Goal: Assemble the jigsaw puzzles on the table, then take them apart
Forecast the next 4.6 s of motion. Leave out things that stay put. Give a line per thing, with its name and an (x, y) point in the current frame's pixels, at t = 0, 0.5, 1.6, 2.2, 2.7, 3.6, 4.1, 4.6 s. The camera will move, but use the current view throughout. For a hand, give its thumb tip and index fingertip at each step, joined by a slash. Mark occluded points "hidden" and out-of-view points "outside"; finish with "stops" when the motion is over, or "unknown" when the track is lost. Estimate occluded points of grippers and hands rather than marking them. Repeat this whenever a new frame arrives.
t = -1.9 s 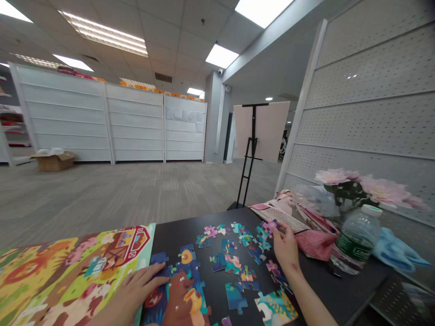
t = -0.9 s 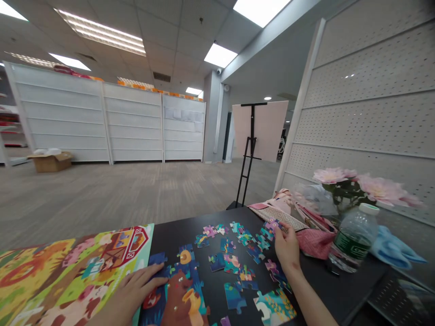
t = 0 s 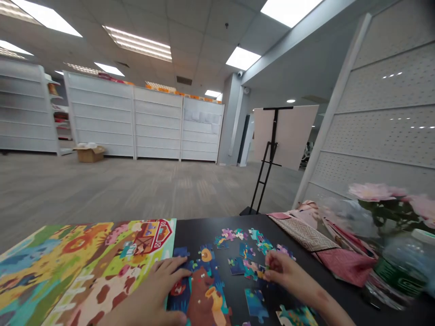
blue and orange jigsaw piece: (262, 273) (235, 247) (226, 258) (224, 261) stops
blue jigsaw piece with pale tab: (270, 296) (270, 296) (270, 296) (273, 280) (275, 269) (227, 279) (224, 283) (225, 283)
right hand: (264, 273)/(265, 268) (234, 247)/(235, 244) (222, 262)/(222, 260) (259, 245)/(249, 248) (281, 272)/(281, 266) (227, 274)/(228, 273) (227, 272)/(224, 275) (225, 276)/(226, 274)

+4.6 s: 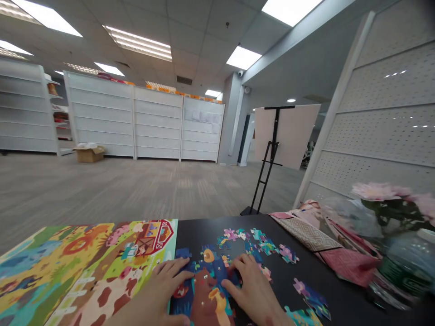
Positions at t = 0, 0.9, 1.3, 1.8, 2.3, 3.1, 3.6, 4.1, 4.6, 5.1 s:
pink and purple jigsaw piece: (287, 254) (283, 244) (277, 250) (273, 238) (290, 257) (296, 252) (305, 265) stops
blue leaf-patterned jigsaw piece: hidden hidden hidden hidden hidden hidden hidden (252, 265) (235, 263) (236, 264)
left hand: outside/(196, 279) outside/(195, 281) outside/(193, 280) outside/(194, 280) outside/(192, 281) (181, 325)/(191, 281) outside/(192, 282) stops
right hand: (228, 279)/(229, 276) (287, 251)/(277, 236) (279, 254)/(272, 247) (285, 239)/(281, 239) (300, 267)/(293, 255) (302, 258)/(298, 257) (302, 270)/(291, 255) (262, 268)/(251, 261) (248, 271)/(237, 270) (247, 271)/(235, 271)

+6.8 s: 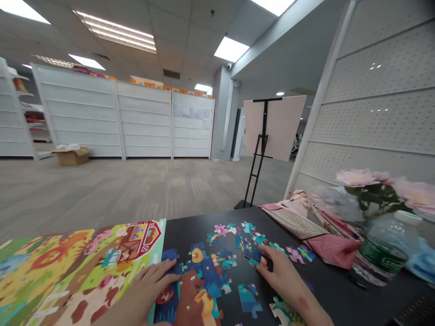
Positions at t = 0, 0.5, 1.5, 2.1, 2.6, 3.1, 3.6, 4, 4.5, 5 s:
teal and pink jigsaw piece: hidden (272, 254) (231, 267) (236, 259) (232, 267) (232, 273) (230, 272) (231, 272) (230, 273) (295, 278)
right hand: (261, 264)/(256, 249) (275, 251)/(272, 244) (235, 260)/(231, 259) (241, 255)/(235, 246) (235, 264)/(233, 258) (233, 266)/(232, 261) (237, 270)/(234, 270) (234, 267)/(230, 263) (231, 269)/(229, 262) (295, 267)/(292, 271)

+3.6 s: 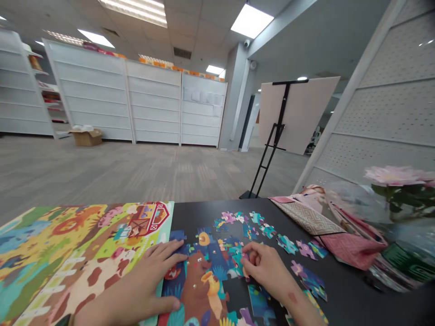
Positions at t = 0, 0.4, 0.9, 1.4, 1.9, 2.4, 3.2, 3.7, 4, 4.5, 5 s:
teal and pink jigsaw piece: (238, 259) (239, 260) (240, 260) (306, 273) hidden hidden hidden (312, 267) stops
teal and white jigsaw piece: (268, 231) (268, 231) (268, 231) (268, 231) (268, 231) (267, 230) (263, 239) (261, 250) (235, 285) (234, 283) (232, 282)
right hand: (245, 258)/(242, 258) (243, 255)/(239, 251) (241, 258)/(238, 249) (309, 263)/(304, 266) (271, 259)/(266, 251) (272, 237)/(268, 224) (271, 240)/(265, 228) (266, 249)/(258, 238) (246, 295)/(238, 278) (243, 298)/(236, 284) (237, 303)/(228, 293)

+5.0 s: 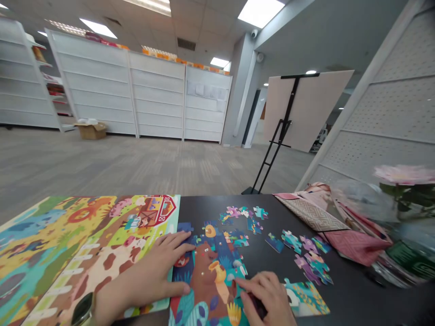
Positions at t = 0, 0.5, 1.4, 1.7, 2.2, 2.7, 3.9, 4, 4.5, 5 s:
turquoise patterned jigsaw piece: (292, 240) (292, 240) (292, 240) (292, 240) (292, 240) (292, 240) (291, 244) (295, 242) (257, 271) (244, 248)
blue and green jigsaw edge piece: hidden hidden (275, 290) (274, 295) (273, 297) (266, 293) (280, 252) stops
left hand: (190, 293)/(196, 252) (189, 292)/(196, 252) (192, 280)/(197, 253) (205, 273)/(209, 261) (250, 303)/(257, 282) (271, 301)/(260, 278) (235, 281)/(246, 281) (238, 281)/(248, 282) (228, 269)/(237, 257) (229, 275)/(248, 262)
right hand: (243, 291)/(234, 282) (256, 296)/(238, 278) (284, 308)/(272, 272) (281, 311)/(268, 275) (337, 309)/(318, 289) (324, 302)/(309, 289) (299, 250)/(290, 235) (302, 250)/(293, 234) (269, 265)/(263, 262) (252, 249)/(249, 255)

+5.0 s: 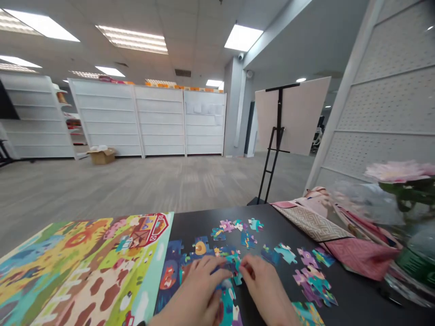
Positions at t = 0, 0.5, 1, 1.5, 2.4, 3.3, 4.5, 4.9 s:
turquoise patterned jigsaw piece: (235, 265) (234, 266) (234, 266) (234, 265) (235, 269) (237, 276) stops
purple jigsaw piece: (302, 282) (302, 282) (302, 282) (302, 282) (302, 282) (302, 282) (294, 281) (280, 299)
left hand: (215, 297)/(236, 280) (219, 304)/(240, 283) (224, 307)/(240, 281) (226, 306)/(237, 279) (222, 300)/(235, 286) (224, 312)/(237, 288) (226, 317)/(240, 287) (222, 316)/(238, 289)
right hand: (242, 266)/(239, 273) (240, 267)/(235, 271) (246, 285)/(234, 276) (246, 293)/(233, 278) (243, 293)/(235, 288) (307, 259)/(297, 252) (303, 286)/(294, 279) (293, 305)/(282, 299)

